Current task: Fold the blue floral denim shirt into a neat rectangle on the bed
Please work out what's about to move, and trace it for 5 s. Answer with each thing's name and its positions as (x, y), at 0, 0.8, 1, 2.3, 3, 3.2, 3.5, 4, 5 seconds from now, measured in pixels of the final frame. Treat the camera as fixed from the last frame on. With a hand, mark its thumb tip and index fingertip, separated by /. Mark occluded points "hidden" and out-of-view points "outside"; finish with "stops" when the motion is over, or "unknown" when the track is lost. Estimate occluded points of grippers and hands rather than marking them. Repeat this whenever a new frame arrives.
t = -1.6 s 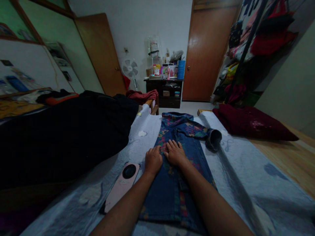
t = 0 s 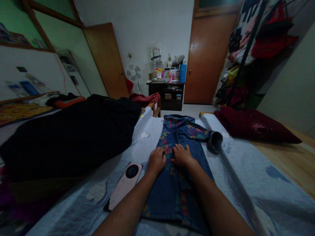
right hand: (171, 160)/(172, 148) (170, 153)/(171, 145) (170, 150)/(172, 143) (171, 151)/(171, 144) (167, 153)/(169, 145) (167, 153)/(169, 145) (168, 153)/(169, 145) (170, 163)/(168, 148) (172, 148)/(175, 141)

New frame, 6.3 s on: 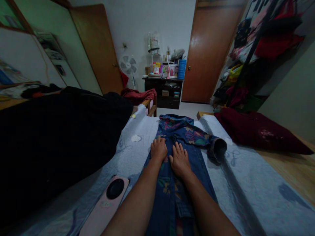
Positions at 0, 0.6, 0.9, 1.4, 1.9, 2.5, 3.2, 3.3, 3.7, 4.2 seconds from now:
right hand: (171, 156)/(173, 146) (170, 157)/(173, 147) (173, 149)/(173, 148) (169, 148)/(170, 140) (173, 146)/(170, 141) (171, 147)/(170, 139) (172, 145)/(170, 137) (171, 145)/(168, 137) (167, 148)/(166, 141) (167, 148)/(169, 140)

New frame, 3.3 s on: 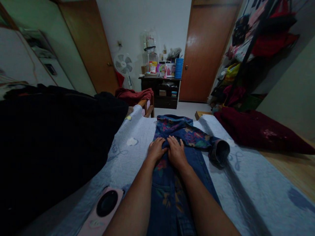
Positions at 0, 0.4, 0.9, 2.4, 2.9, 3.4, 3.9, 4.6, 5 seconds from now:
blue floral denim shirt: (172, 170) (172, 170) (172, 171) (174, 169) (175, 166) (174, 163) (175, 160) (175, 157) (175, 157)
left hand: (166, 148)/(166, 140) (161, 145)/(165, 139) (162, 145)/(164, 139) (166, 135)/(164, 130) (164, 130)/(163, 129) (163, 131)/(164, 126) (164, 131)/(163, 125) (164, 131)/(164, 125) (161, 130)/(161, 125)
right hand: (171, 148)/(167, 139) (166, 152)/(164, 144) (166, 151)/(168, 142) (167, 151)/(168, 142) (168, 151)/(168, 142) (173, 148)/(171, 139) (174, 138)/(172, 138) (185, 126)/(185, 123) (187, 123)/(186, 121)

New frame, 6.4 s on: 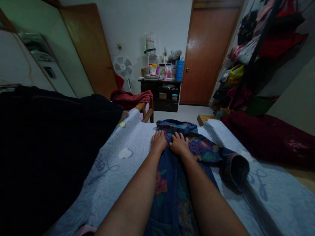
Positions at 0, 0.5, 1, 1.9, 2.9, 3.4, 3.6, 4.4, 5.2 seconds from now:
left hand: (164, 138)/(163, 131) (162, 133)/(163, 131) (163, 134)/(166, 126) (160, 130)/(161, 125) (160, 129)/(159, 123) (167, 130)/(169, 127) stops

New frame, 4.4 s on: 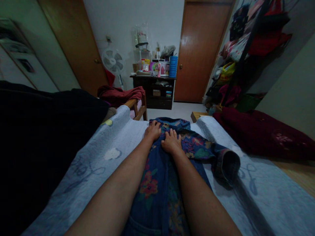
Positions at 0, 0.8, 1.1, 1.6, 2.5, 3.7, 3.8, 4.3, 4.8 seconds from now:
left hand: (160, 128)/(160, 124) (160, 128)/(161, 125) (159, 128)/(161, 125) (160, 129)/(161, 124) (161, 129)/(161, 125) (167, 133)/(164, 127) (167, 133)/(164, 127) (166, 132)/(164, 126) (165, 133)/(167, 126)
right hand: (163, 141)/(166, 132) (169, 138)/(166, 133) (171, 132)/(168, 129) (170, 139)/(168, 138) (173, 137)/(175, 131) stops

